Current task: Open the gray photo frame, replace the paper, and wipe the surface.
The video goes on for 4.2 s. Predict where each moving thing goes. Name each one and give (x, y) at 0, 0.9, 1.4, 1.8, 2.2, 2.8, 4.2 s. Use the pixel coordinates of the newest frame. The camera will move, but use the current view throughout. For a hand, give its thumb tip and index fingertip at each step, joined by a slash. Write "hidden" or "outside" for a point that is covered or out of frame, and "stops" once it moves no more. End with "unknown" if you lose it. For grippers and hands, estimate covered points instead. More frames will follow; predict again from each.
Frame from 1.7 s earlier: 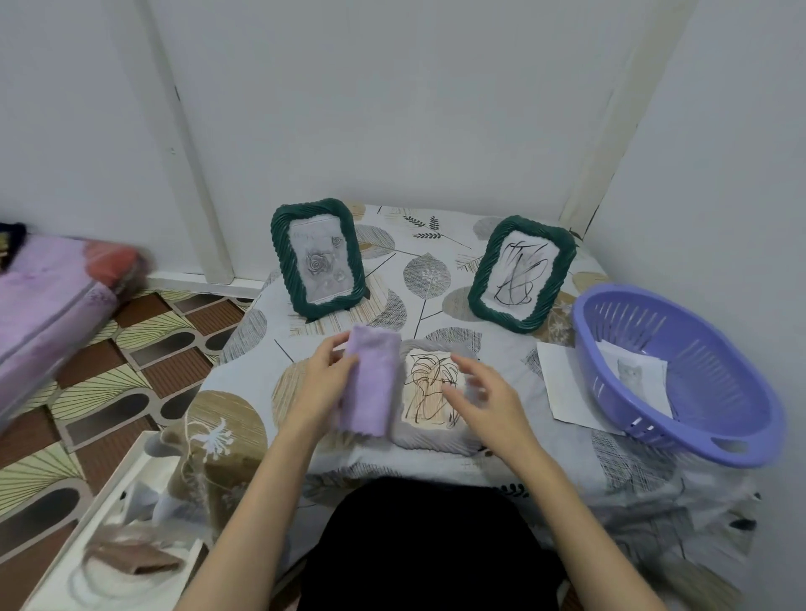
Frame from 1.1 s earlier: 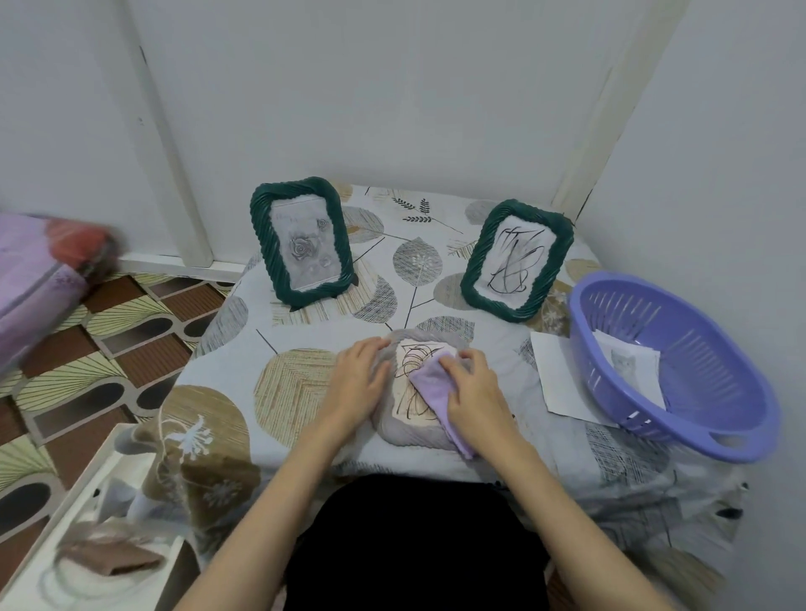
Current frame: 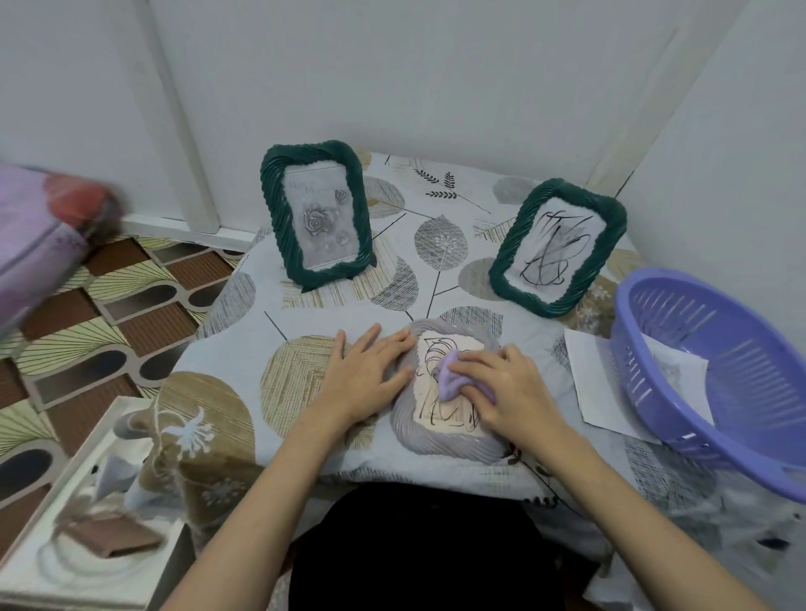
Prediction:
lilac cleaning cloth: (455, 379) (441, 371) (456, 361) (440, 371) (426, 382) stops
right hand: (460, 385)/(450, 368) (453, 367)/(436, 352) (463, 365)/(451, 348) (449, 374)/(436, 360) (441, 388)/(424, 372) (441, 375)/(426, 361) (442, 390)/(438, 395)

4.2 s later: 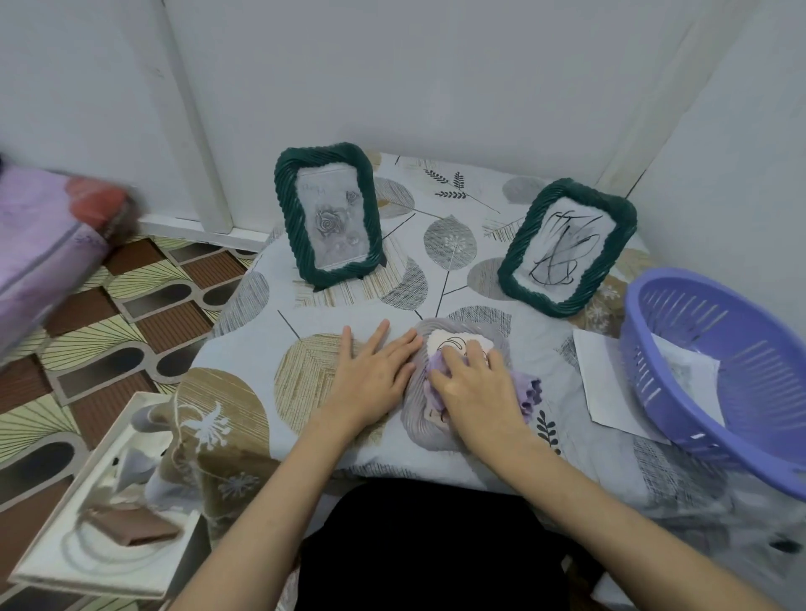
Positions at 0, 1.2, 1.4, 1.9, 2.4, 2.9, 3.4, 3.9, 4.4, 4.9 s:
lilac cleaning cloth: (438, 378) (442, 394) (453, 378) (457, 380) (489, 381) (466, 416) (493, 436) (488, 408) (468, 405) (434, 376)
right hand: (450, 388)/(447, 393) (458, 412)/(435, 404) (469, 406)/(448, 387) (476, 389)/(455, 380) (504, 385)/(484, 374) (485, 414)/(466, 410) (511, 427)/(486, 426) (501, 399)/(483, 397) (481, 413)/(470, 395) (435, 384)/(430, 373)

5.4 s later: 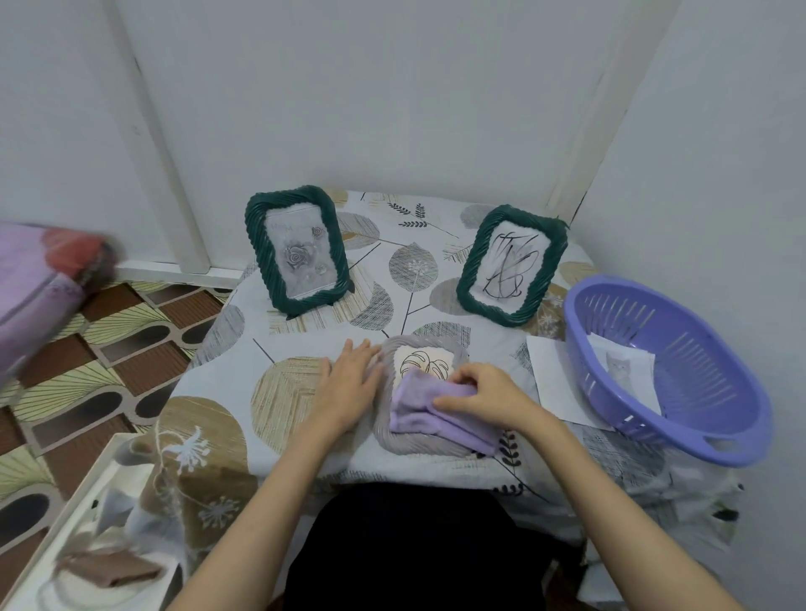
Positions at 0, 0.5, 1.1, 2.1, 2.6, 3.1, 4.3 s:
lilac cleaning cloth: (435, 409) (397, 369) (289, 411) stops
gray photo frame: (424, 393) (424, 393) (423, 391) (435, 338) (426, 286) (404, 242) (406, 244)
left hand: (381, 359)/(381, 342) (374, 342)/(380, 344) (347, 384)/(327, 347) (406, 333)/(386, 267) (398, 285)/(383, 215) (383, 238)/(377, 187) (416, 273)/(422, 231)
right hand: (431, 400)/(444, 393) (442, 355)/(438, 362) (452, 382)/(462, 391) (467, 336)/(490, 281) (452, 287)/(475, 223) (425, 243)/(447, 193) (482, 304)/(492, 266)

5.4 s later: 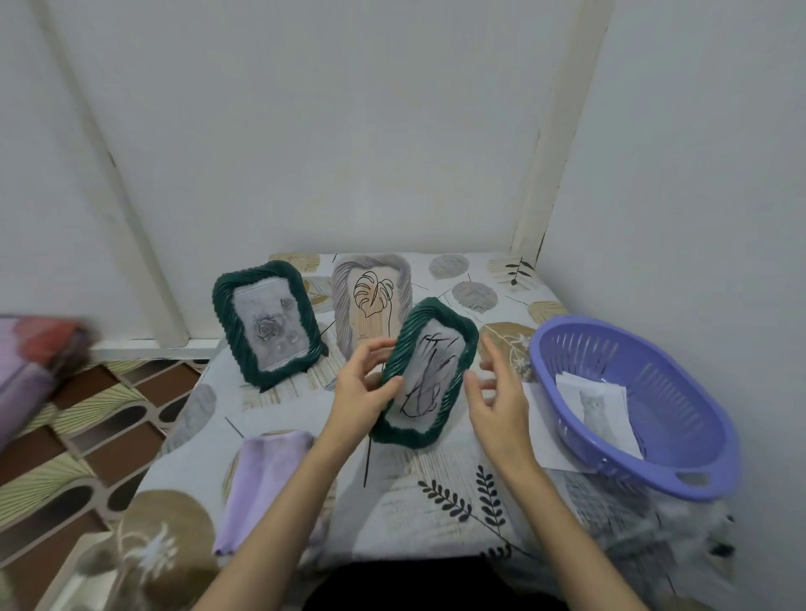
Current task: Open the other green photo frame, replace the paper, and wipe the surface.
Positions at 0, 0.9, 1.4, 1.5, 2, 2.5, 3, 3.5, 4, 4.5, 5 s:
green photo frame with scribbles: (424, 373) (413, 462) (404, 463) (404, 464) (410, 458) stops
left hand: (403, 378)/(401, 344) (372, 398)/(369, 370) (365, 391)/(367, 377) (365, 391)/(367, 379) (393, 415)/(366, 376) (401, 502)/(388, 428) (389, 533)/(372, 498) (390, 526)/(380, 506) (393, 525)/(384, 519) (408, 462)/(392, 456) (427, 488)/(394, 440)
right hand: (466, 370)/(481, 330) (445, 401)/(435, 372) (428, 397)/(425, 382) (426, 393)/(423, 383) (423, 401)/(441, 374) (418, 512)/(424, 450) (439, 522)/(446, 489) (438, 523)/(447, 498) (436, 519)/(450, 509) (425, 466)/(433, 458) (420, 493)/(429, 470)

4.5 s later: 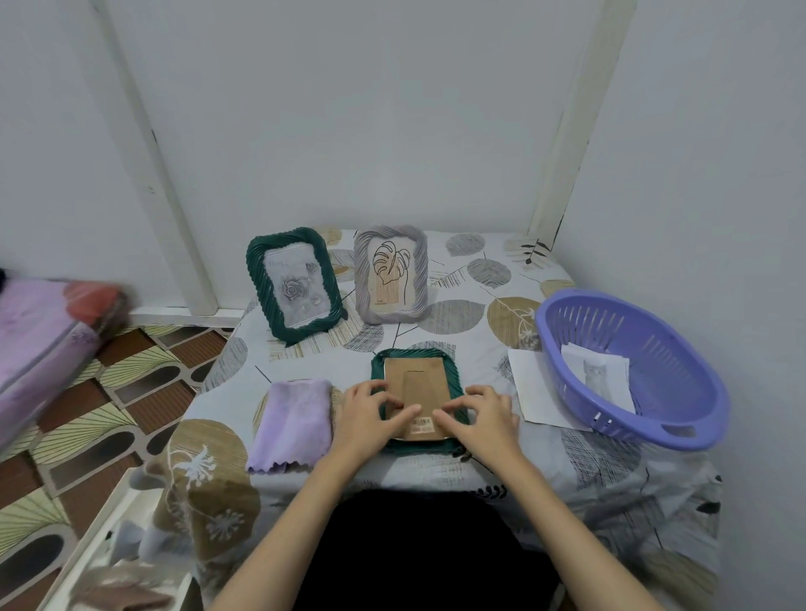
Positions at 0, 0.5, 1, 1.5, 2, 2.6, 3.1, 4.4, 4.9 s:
green photo frame with scribbles: (418, 401) (421, 403) (430, 403) (440, 403) stops
brown frame backing board: (418, 396) (421, 390) (373, 376) (358, 392) stops
white paper insert: hidden hidden (435, 400) (435, 400) (442, 399) (468, 354) (532, 381) stops
paper with gray sketch: (597, 378) (597, 378) (597, 378) (597, 378) (597, 378) (597, 378) (597, 378) (607, 376) (544, 305)
left hand: (417, 408)/(402, 404) (433, 430)/(405, 389) (374, 409)/(346, 363) (371, 410)/(345, 381) (417, 410)/(406, 383) (456, 370)/(455, 334) (515, 382)/(505, 347) (563, 354)/(547, 324) (514, 312)/(497, 286)
right hand: (432, 412)/(440, 407) (426, 431)/(436, 416) (476, 399)/(470, 379) (480, 397)/(481, 387) (467, 401)/(473, 407) (502, 355)/(505, 348) (588, 350)/(586, 335) (635, 397)/(643, 389) (531, 329)/(518, 332)

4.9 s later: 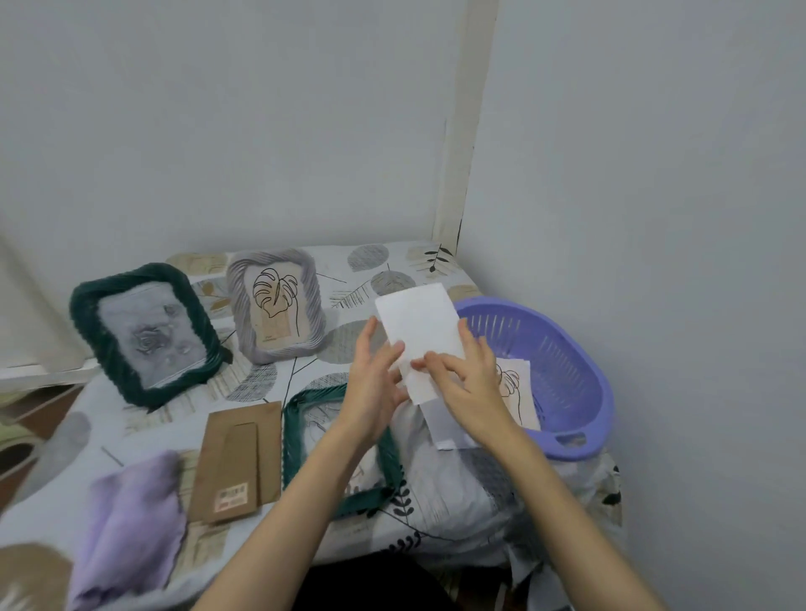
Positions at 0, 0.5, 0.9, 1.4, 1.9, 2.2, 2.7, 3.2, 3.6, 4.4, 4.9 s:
brown frame backing board: (238, 461) (238, 461) (238, 461) (238, 461) (238, 461) (238, 461) (242, 458) (244, 411) (337, 407) (343, 440) (342, 439)
paper with gray sketch: (422, 340) (328, 423) (314, 445) (311, 459) (304, 470) (299, 473) (292, 484) (292, 484) (292, 484) hidden hidden
left hand: (402, 342)/(384, 313) (319, 439)/(320, 419) (315, 475)/(312, 432) (318, 488)/(314, 447) (316, 488)/(314, 450) (318, 491)/(311, 435) (263, 451)/(209, 434) (263, 414)/(221, 396) (330, 410)/(316, 387) (326, 475)/(312, 425) (323, 478)/(311, 423)
right hand: (422, 360)/(409, 363) (373, 435)/(354, 420) (362, 462)/(348, 436) (364, 464)/(359, 439) (366, 468)/(360, 441) (356, 460)/(353, 425) (375, 438)/(382, 405) (369, 426)/(373, 393) (362, 414)/(357, 371) (368, 449)/(374, 404) (373, 466)/(374, 404)

